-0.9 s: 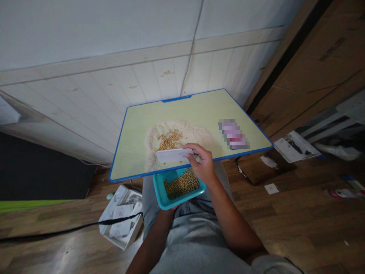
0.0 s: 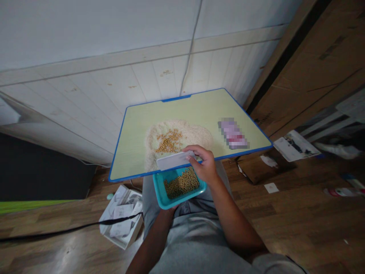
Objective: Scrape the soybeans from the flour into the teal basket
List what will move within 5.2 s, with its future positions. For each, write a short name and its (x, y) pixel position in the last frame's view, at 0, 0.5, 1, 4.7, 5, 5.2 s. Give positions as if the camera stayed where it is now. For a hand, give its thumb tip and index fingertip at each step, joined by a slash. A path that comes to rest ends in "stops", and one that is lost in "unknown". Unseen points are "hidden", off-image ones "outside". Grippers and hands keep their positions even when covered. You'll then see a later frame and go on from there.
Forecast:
white rectangular scraper card: (175, 160) (195, 141) (194, 141) (197, 147) (200, 138) (198, 137)
right hand: (186, 156)/(182, 153) (204, 145)/(202, 138) (204, 146)/(201, 139) (207, 148)/(204, 142) (210, 141)/(208, 132) (207, 140)/(204, 130)

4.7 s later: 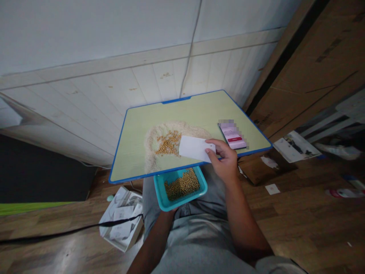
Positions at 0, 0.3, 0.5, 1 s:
white rectangular scraper card: (197, 148) (200, 139) stops
right hand: (207, 149)/(204, 143) (210, 142)/(208, 133) (207, 141)/(204, 132) (208, 144)/(201, 141)

